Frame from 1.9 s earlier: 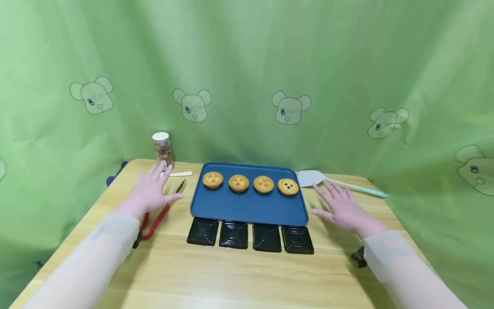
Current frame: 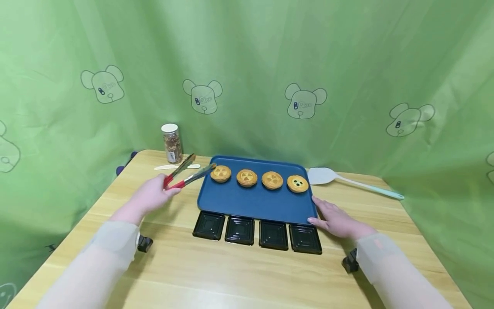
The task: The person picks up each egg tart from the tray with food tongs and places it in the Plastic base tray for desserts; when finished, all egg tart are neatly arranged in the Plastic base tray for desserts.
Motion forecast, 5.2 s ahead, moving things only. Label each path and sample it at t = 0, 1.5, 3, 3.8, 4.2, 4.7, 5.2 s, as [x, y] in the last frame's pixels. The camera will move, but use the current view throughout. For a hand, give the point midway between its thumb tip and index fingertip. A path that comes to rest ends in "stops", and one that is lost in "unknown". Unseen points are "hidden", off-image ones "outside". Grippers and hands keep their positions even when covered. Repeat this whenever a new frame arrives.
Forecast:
red-handled metal tongs: [181, 176] [202, 180] [177, 222] [177, 231] [176, 230] [181, 194] [210, 172]
egg tart with yellow fruit pieces: [221, 173] [221, 172] [211, 214] [210, 222] stops
left hand: [188, 187] [207, 184] [183, 223] [183, 232] [182, 231] [186, 199] [217, 175]

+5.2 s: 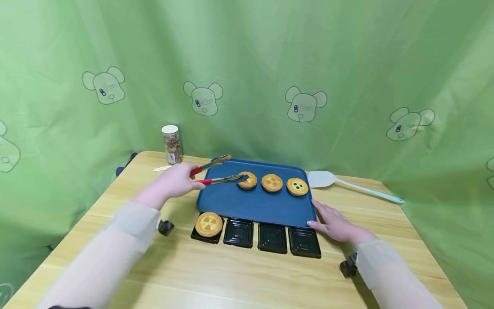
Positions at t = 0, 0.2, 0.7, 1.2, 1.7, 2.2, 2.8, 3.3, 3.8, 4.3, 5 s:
red-handled metal tongs: [210, 173] [220, 174] [227, 183] [227, 183] [228, 182] [224, 184] [217, 198] [212, 218] [212, 229] [212, 231] [213, 220]
egg tart with yellow fruit pieces: [247, 180] [247, 180] [247, 180] [247, 180] [247, 181] [247, 181] [245, 194] [240, 216] [240, 227] stops
left hand: [217, 177] [225, 179] [232, 183] [234, 183] [235, 183] [231, 184] [222, 197] [216, 217] [216, 227] [215, 229] [218, 217]

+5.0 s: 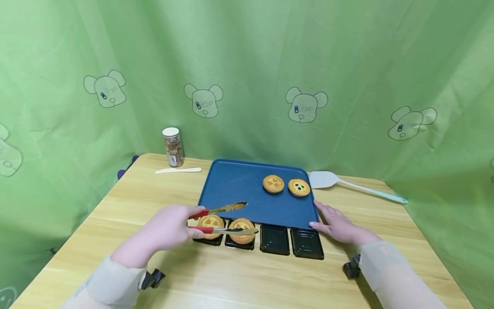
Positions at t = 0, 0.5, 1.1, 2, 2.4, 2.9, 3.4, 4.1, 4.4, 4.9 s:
red-handled metal tongs: [215, 221] [229, 196] [245, 182] [255, 183] [255, 183] [253, 188] [252, 199] [249, 223] [247, 228] [249, 231]
egg tart with yellow fruit pieces: [273, 184] [273, 184] [273, 184] [273, 184] [272, 183] [275, 188] [279, 201] [279, 228] [276, 232] [276, 235]
left hand: [219, 219] [234, 197] [251, 182] [260, 184] [261, 184] [259, 186] [258, 197] [254, 221] [253, 224] [254, 228]

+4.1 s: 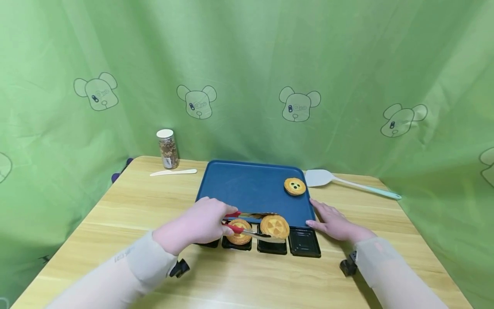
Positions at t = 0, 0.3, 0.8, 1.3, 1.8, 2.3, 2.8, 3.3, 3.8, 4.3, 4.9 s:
red-handled metal tongs: [245, 223] [244, 228] [246, 231] [246, 231] [248, 221] [258, 188] [265, 181] [272, 183] [276, 185] [277, 187] [271, 198]
egg tart with dark berries: [295, 186] [295, 186] [295, 186] [295, 186] [295, 186] [295, 186] [295, 186] [295, 186] [296, 186] [299, 189] [298, 202]
left hand: [250, 221] [249, 225] [251, 228] [250, 228] [253, 219] [262, 188] [270, 181] [275, 183] [280, 184] [282, 185] [276, 196]

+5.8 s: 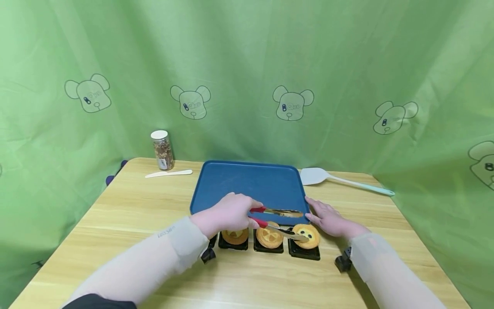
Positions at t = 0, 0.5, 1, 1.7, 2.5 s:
red-handled metal tongs: [269, 219] [271, 222] [274, 221] [262, 208] [180, 181]
left hand: [274, 215] [277, 220] [280, 219] [268, 206] [189, 191]

